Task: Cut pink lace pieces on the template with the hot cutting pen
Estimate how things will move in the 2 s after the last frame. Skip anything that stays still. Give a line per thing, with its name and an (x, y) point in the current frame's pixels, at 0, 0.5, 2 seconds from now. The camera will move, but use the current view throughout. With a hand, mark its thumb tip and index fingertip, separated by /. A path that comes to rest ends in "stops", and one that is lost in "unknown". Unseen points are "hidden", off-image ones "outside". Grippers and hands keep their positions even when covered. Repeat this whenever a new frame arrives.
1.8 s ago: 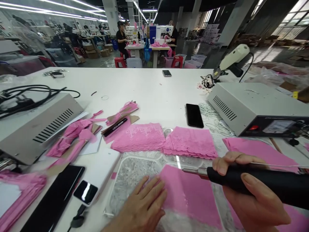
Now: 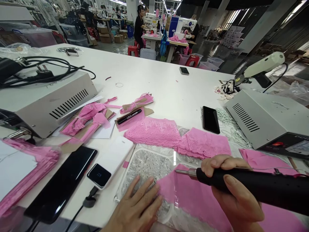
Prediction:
black hot cutting pen: (251, 184) (240, 188) (217, 198)
left hand: (153, 207)/(161, 199) (152, 212)/(160, 202) (150, 214)/(162, 202)
right hand: (226, 173)/(225, 169) (223, 179)/(221, 172) (200, 188)/(199, 183)

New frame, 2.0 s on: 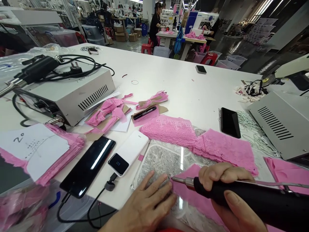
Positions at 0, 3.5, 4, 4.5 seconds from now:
right hand: (227, 186)/(225, 182) outside outside outside

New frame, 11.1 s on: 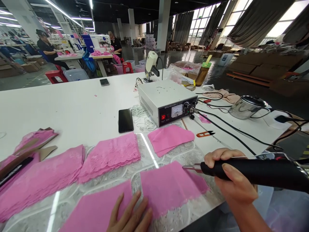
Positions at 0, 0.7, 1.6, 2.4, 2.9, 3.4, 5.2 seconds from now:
black hot cutting pen: (246, 171) (220, 164) (206, 166) (190, 180) (187, 181) (193, 189) (194, 193)
pink lace piece: (171, 186) (171, 186) (171, 186) (171, 186) (171, 186) (171, 186) (168, 197)
right hand: (226, 164)/(224, 160) (201, 159)/(201, 155) (186, 164)/(186, 158) (171, 182)/(171, 176) (165, 181)/(165, 178) (175, 193)/(173, 186) unknown

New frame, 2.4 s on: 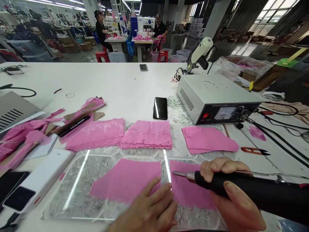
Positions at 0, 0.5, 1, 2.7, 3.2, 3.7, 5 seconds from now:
black hot cutting pen: (249, 188) (245, 186) (253, 198) (246, 194) stops
pink lace piece: (193, 187) (193, 187) (193, 187) (196, 189) (142, 178) (132, 183) (129, 187)
left hand: (179, 220)/(176, 203) (180, 221)/(176, 203) (179, 225)/(177, 207) (217, 179)/(222, 182) (110, 179)/(116, 181) (91, 190)/(102, 194) (90, 201)/(98, 193)
right hand: (226, 180)/(225, 174) (217, 176)/(219, 173) (233, 192)/(230, 184) unknown

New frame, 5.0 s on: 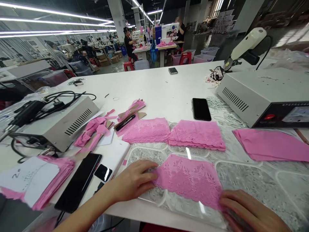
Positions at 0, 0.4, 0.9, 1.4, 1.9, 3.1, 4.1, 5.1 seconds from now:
pink lace piece: hidden (185, 167) (144, 124) hidden hidden hidden hidden hidden
pink lace piece: (188, 179) (184, 165) (143, 122) (146, 129) stops
pink lace piece: hidden hidden hidden (190, 131) (189, 132) (186, 181) (190, 178) (186, 179)
left hand: (154, 183)/(158, 179) (151, 154)/(152, 158) (125, 127)/(127, 130) (171, 137)/(174, 138) (185, 128)/(181, 128) (156, 183)/(156, 190) (173, 204)/(181, 199) (206, 223)/(216, 218)

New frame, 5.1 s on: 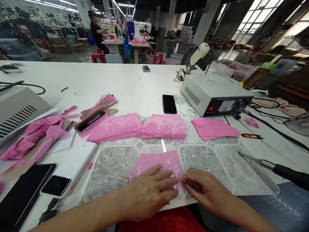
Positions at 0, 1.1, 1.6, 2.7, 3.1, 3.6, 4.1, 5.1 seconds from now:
left hand: (171, 201)/(179, 194) (178, 198)/(184, 187) (177, 198)/(182, 187) (173, 196)/(179, 187) (144, 186)/(153, 167) (135, 148)/(140, 146) (144, 131)/(143, 127) (165, 126)/(161, 121)
right hand: (184, 183)/(183, 189) (185, 178)/(191, 186) (184, 177)/(189, 184) (201, 200)/(209, 209) (181, 175)/(172, 164) (170, 145)/(165, 142) (159, 136)/(157, 135) (168, 115)/(166, 115)

